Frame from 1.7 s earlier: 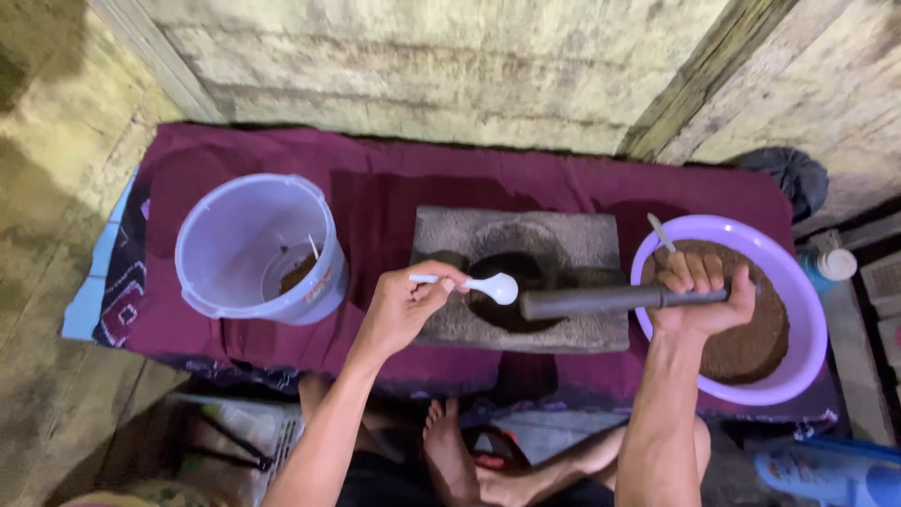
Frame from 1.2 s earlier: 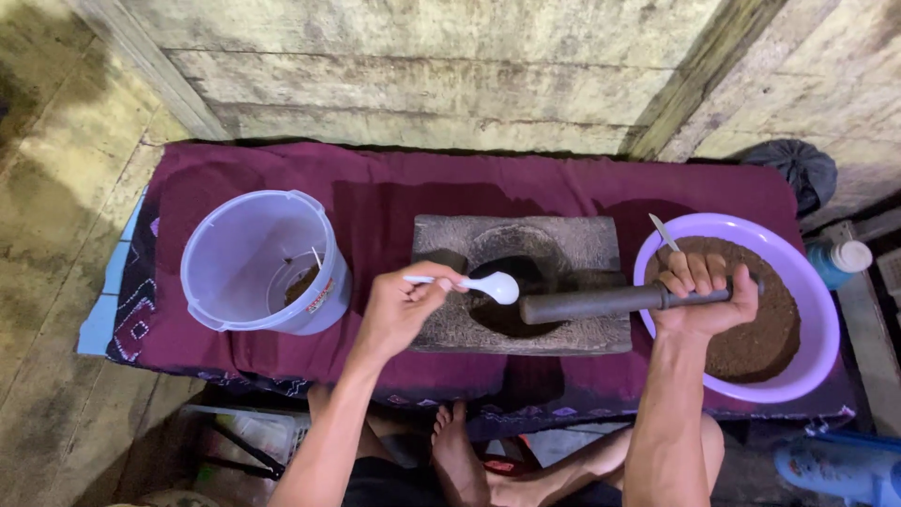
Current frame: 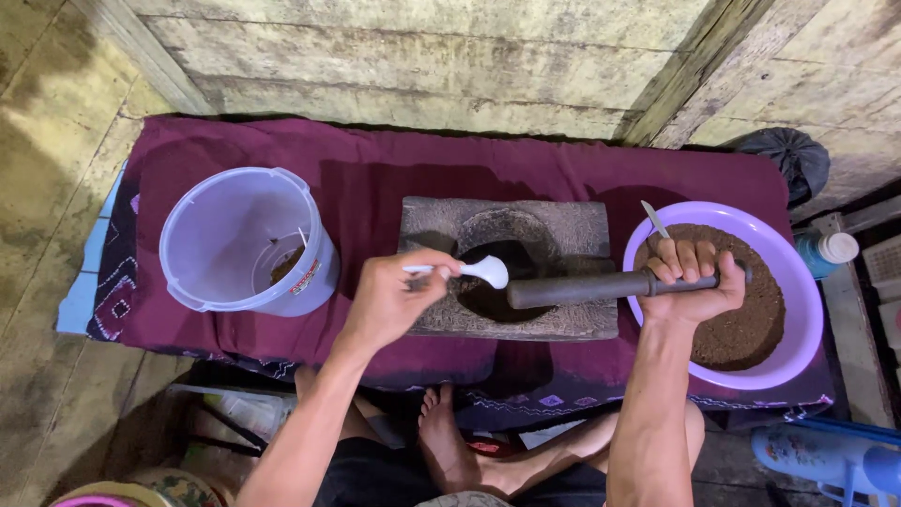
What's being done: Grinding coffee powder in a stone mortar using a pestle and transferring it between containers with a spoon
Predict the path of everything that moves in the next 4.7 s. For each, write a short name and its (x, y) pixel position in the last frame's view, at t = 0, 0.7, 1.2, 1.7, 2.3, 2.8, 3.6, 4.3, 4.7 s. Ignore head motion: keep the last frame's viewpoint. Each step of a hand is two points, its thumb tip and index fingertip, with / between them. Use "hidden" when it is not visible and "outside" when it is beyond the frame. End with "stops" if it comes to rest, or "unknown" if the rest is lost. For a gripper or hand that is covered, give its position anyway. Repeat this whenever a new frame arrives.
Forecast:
white plastic spoon: (462, 269) (459, 273) (455, 267) (462, 272) (471, 277) (474, 272) (466, 265) (200, 270) (208, 259)
long dark pestle: (626, 284) (627, 285) (627, 286) (628, 286) (626, 285) (628, 284) (629, 290) (407, 275) (295, 265)
left hand: (446, 273)/(460, 271) (447, 271)/(457, 270) (441, 266)/(453, 266) (455, 271)/(464, 270) (471, 281)/(475, 272) (471, 271)/(475, 272) (464, 263)/(470, 263) (186, 283)/(188, 272) (205, 265)/(206, 256)
right hand: (724, 257)/(706, 279) (725, 259)/(708, 279) (725, 261)/(708, 278) (725, 260)/(710, 280) (722, 272)/(708, 286) (720, 284)/(696, 278) (718, 310)/(675, 291) (440, 317)/(445, 297) (287, 300)/(288, 295)

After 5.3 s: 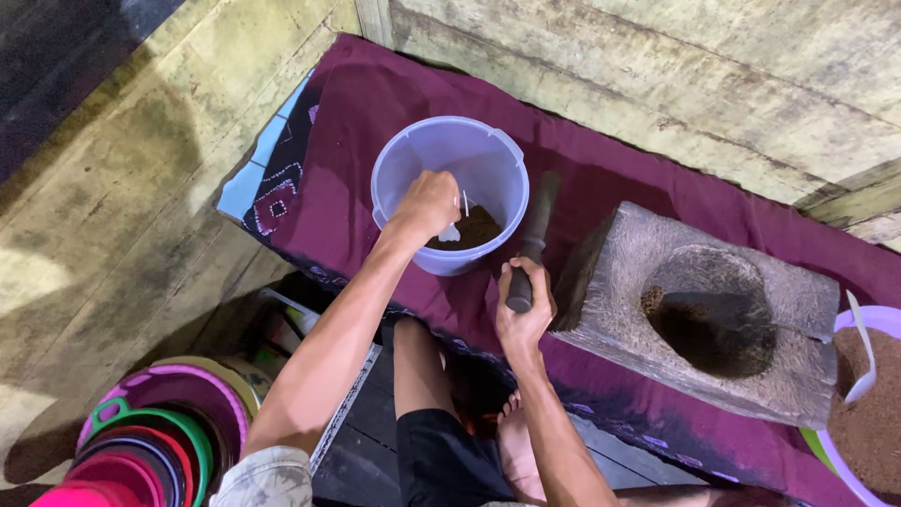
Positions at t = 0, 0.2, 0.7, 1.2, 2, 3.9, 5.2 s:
white plastic spoon: (446, 225) (444, 220) (464, 236) (466, 241) (470, 214) stops
long dark pestle: (532, 239) (537, 238) (540, 236) (525, 236) (511, 249) (530, 252) (530, 252)
left hand: (453, 215)/(456, 215) (448, 206)/(449, 208) (467, 226)/(468, 221) (471, 235)/(474, 224) (495, 243)/(502, 229) (812, 296)/(786, 251) outside
right hand: (509, 267)/(511, 262) (513, 262)/(518, 257) (518, 259)/(521, 254) (502, 271)/(501, 258) (496, 292)/(485, 283) (821, 271)/(832, 224) outside

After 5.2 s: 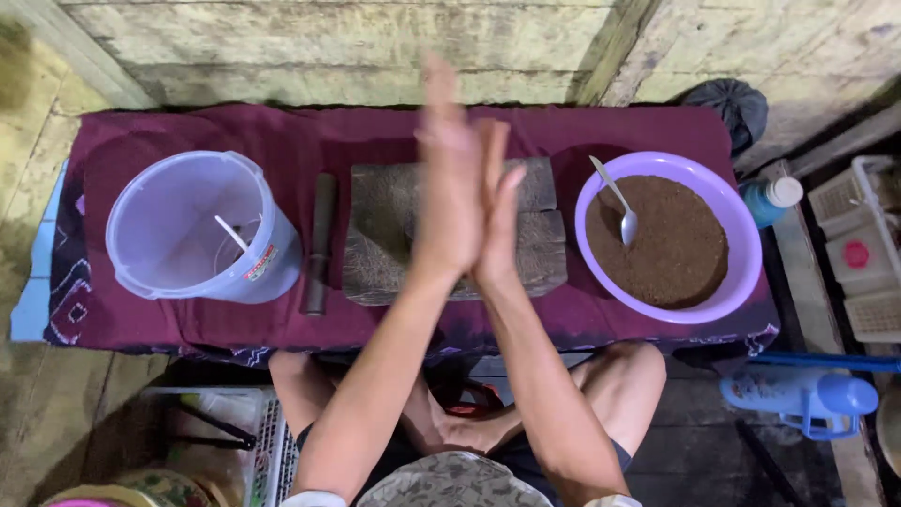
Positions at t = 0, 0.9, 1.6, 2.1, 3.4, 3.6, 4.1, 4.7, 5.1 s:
metal spoon: (618, 199) (618, 199) (618, 199) (618, 199) (681, 165) (705, 217) (674, 244) (686, 234) (573, 189)
left hand: (394, 135)/(433, 82) (452, 154)/(487, 68) (450, 140)/(458, 94) (479, 145)/(473, 110) (634, 231)/(640, 221) (652, 245)/(645, 221) (622, 285)/(604, 242) (642, 294)/(626, 241) (428, 176)/(396, 132)
right hand: (514, 165)/(499, 118) (540, 161)/(524, 100) (564, 139)/(512, 85) (550, 172)/(514, 102) (674, 181)/(681, 174) (719, 204)/(722, 203) (684, 238)/(684, 233) (700, 226)/(697, 225) (616, 187)/(595, 179)

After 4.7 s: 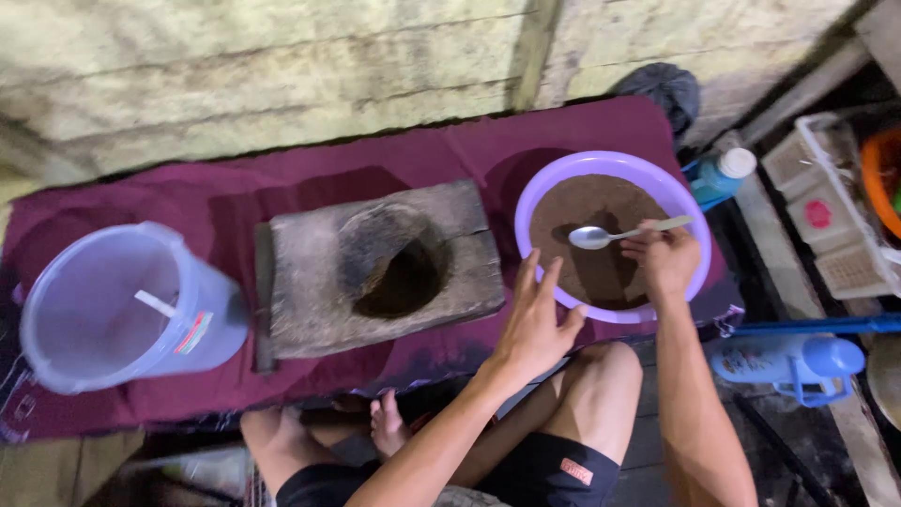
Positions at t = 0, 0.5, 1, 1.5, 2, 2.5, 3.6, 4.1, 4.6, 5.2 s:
metal spoon: (628, 234) (498, 215) (425, 266) (410, 257) (383, 285) (382, 287) (411, 299) (413, 306) (413, 316) (433, 283)
left hand: (579, 311)/(557, 257) (339, 225)/(300, 184) (325, 266)/(292, 222) (329, 274)/(289, 227) stops
right hand: (640, 224)/(638, 223) (527, 209)/(505, 205) (411, 261)/(410, 258) (405, 261)/(390, 259) (379, 284)/(368, 283) (382, 289)/(370, 281) (410, 301)/(403, 299) (417, 300)/(412, 299) (421, 307)/(421, 308) (445, 292)/(453, 294)

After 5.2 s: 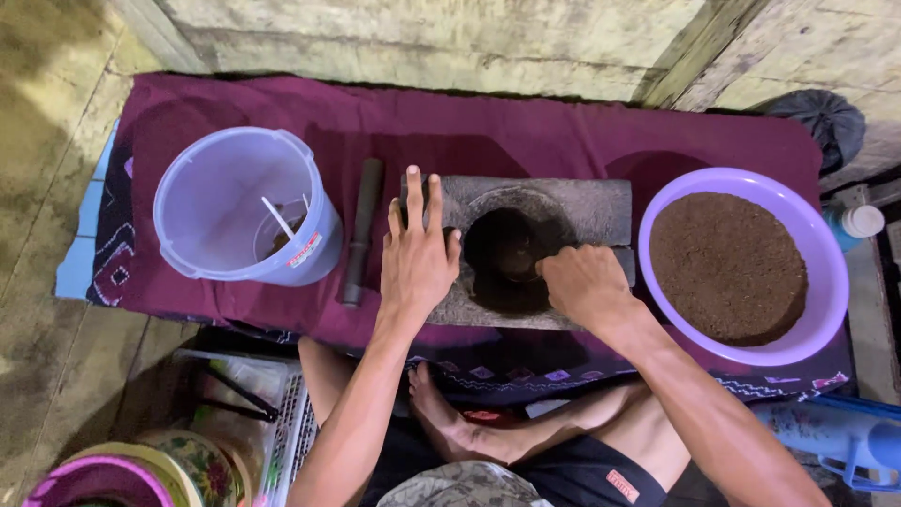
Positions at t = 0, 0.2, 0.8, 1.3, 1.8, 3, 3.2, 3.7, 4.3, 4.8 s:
metal spoon: (535, 268) (539, 263) (551, 244) (553, 229) (561, 228) (579, 230) (580, 231) (621, 235) (821, 279) (713, 289)
left hand: (453, 237)/(434, 180) (454, 238)/(433, 179) (451, 231)/(433, 174) (451, 226)/(434, 171) (479, 193)/(456, 162) (463, 197)/(496, 176) (469, 195)/(500, 175) (506, 179)/(542, 162) (678, 189)/(702, 184) (674, 208)/(691, 203)
right hand: (559, 282)/(562, 286) (560, 274)/(563, 276) (567, 255)/(565, 251) (569, 240)/(565, 228) (575, 243)/(574, 230) (596, 242)/(591, 229) (599, 243)/(592, 230) (640, 247)/(633, 233) (835, 302)/(835, 287) (723, 314)/(727, 308)

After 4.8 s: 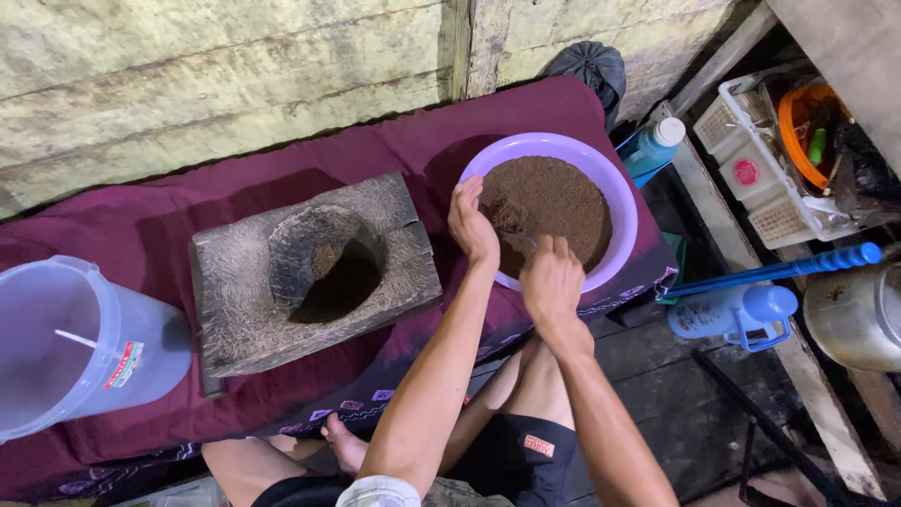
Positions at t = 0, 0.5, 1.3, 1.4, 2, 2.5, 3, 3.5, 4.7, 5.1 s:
metal spoon: (524, 239) (530, 232) (560, 229) (561, 232) (522, 262) (391, 180) (343, 253) (353, 271) (364, 297) (357, 312)
left hand: (459, 185)/(476, 175) (448, 191)/(468, 176) (447, 194)/(466, 180) (445, 202)/(463, 186) (445, 211)/(457, 195) (293, 206)/(269, 164) (261, 269)/(236, 221) (253, 292)/(232, 235) stops
right hand: (539, 257)/(540, 251) (541, 267)/(542, 239) (568, 268)/(569, 246) (564, 275)/(566, 259) (543, 293)/(532, 277) (433, 209)/(416, 190) (368, 245)/(349, 233) (374, 270)/(367, 262) (382, 308)/(384, 297) (376, 304)/(377, 306)

